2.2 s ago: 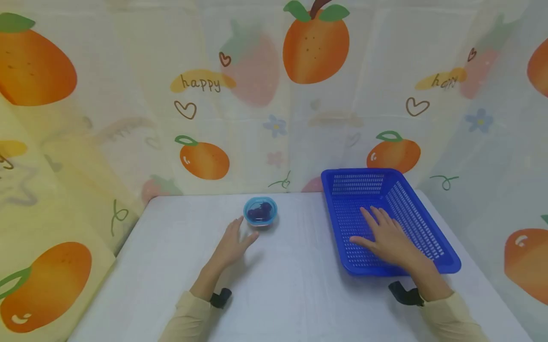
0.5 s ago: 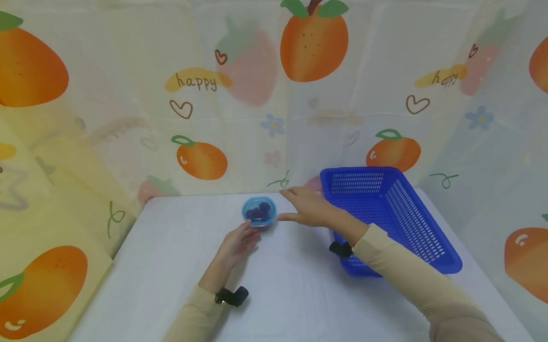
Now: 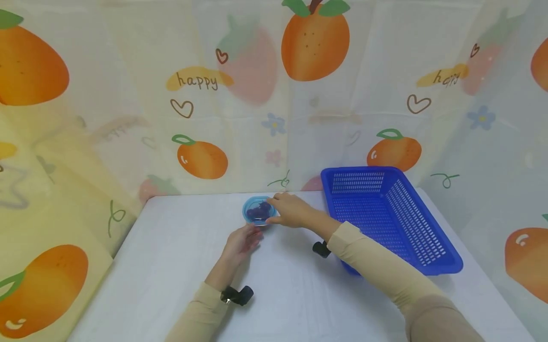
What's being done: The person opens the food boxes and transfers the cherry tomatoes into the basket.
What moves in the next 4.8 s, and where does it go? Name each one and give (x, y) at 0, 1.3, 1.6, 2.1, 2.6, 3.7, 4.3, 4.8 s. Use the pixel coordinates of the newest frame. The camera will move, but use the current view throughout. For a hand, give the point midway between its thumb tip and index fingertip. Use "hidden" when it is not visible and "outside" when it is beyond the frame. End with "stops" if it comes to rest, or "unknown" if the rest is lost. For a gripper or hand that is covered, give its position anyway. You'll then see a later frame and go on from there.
blue plastic lid: (259, 210) (260, 209) (260, 209) (260, 210) (260, 209) (260, 205) (261, 204) (266, 199)
right hand: (262, 212) (263, 224) (262, 224) (262, 224) (263, 223) (265, 213) (265, 208) (269, 197)

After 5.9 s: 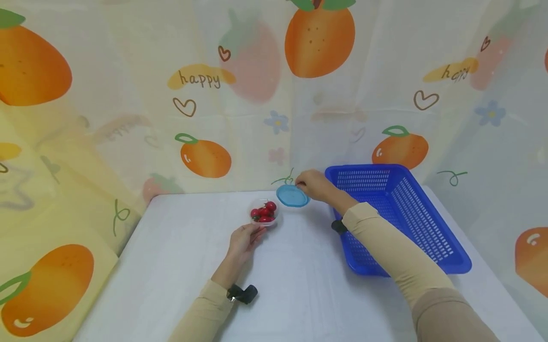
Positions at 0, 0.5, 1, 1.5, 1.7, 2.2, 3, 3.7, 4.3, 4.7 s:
blue plastic lid: (293, 196) (299, 212) (301, 212) (301, 216) (301, 219) (300, 224) stops
right hand: (291, 186) (295, 198) (297, 197) (298, 201) (298, 204) (297, 208) (293, 201) (281, 197) (266, 202) (263, 205)

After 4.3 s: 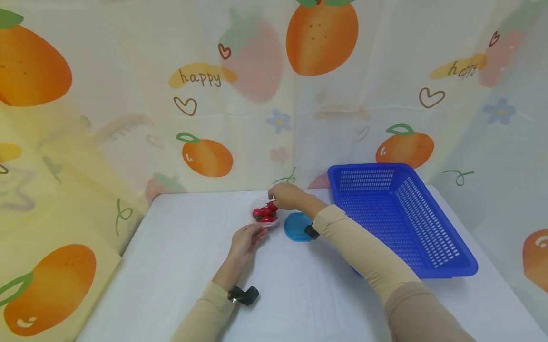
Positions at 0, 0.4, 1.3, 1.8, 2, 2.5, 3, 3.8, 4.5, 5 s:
red cherry tomato: (272, 206) (271, 206) hidden hidden (272, 199) (289, 182) (319, 170) (346, 174) (346, 190) (343, 196)
right hand: (267, 202) (265, 205) (266, 211) (266, 208) (268, 203) (281, 184) (311, 172) (339, 175) (340, 193) (341, 187)

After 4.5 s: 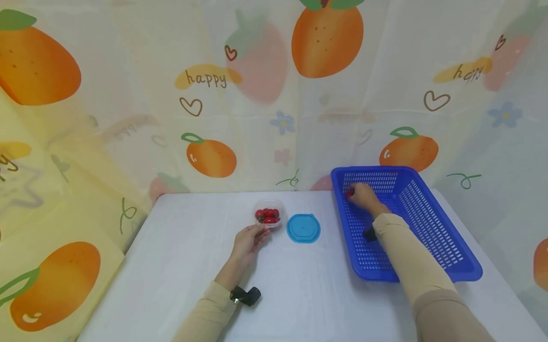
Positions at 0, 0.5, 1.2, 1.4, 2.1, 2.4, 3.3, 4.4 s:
right hand: (343, 195) (344, 189) (325, 169) (317, 169) (288, 178) (278, 183) (261, 207) (261, 211)

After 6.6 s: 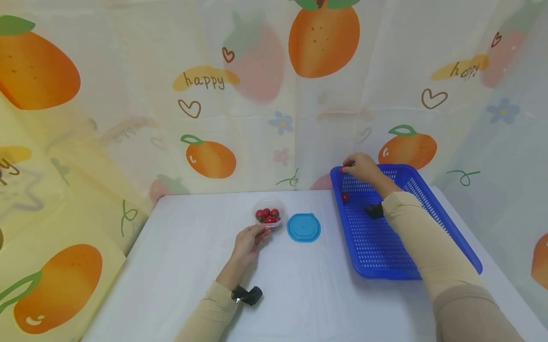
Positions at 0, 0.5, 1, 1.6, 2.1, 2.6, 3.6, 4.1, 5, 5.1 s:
red cherry tomato: (345, 168) (354, 178) (355, 187) (354, 196) stops
right hand: (337, 167) (347, 177) (348, 188) (347, 194) (350, 183) (331, 170) (274, 195) (263, 210) (262, 221) (262, 221)

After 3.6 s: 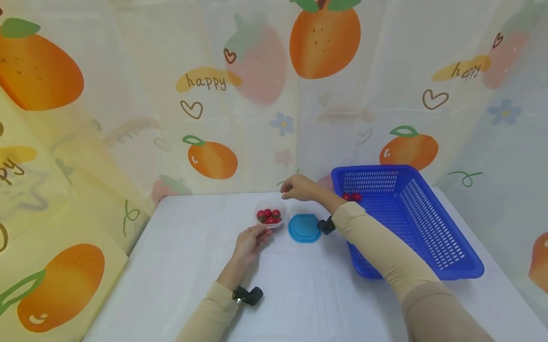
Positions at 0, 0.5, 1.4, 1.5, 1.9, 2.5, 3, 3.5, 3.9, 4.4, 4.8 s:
red cherry tomato: hidden hidden hidden hidden hidden (278, 202) (291, 188) (309, 178) (324, 173) (347, 173) (360, 178)
right hand: (276, 195) (265, 211) (263, 221) (263, 221) (263, 218) (270, 202) (284, 188) (302, 178) (317, 172) (339, 171) (352, 177)

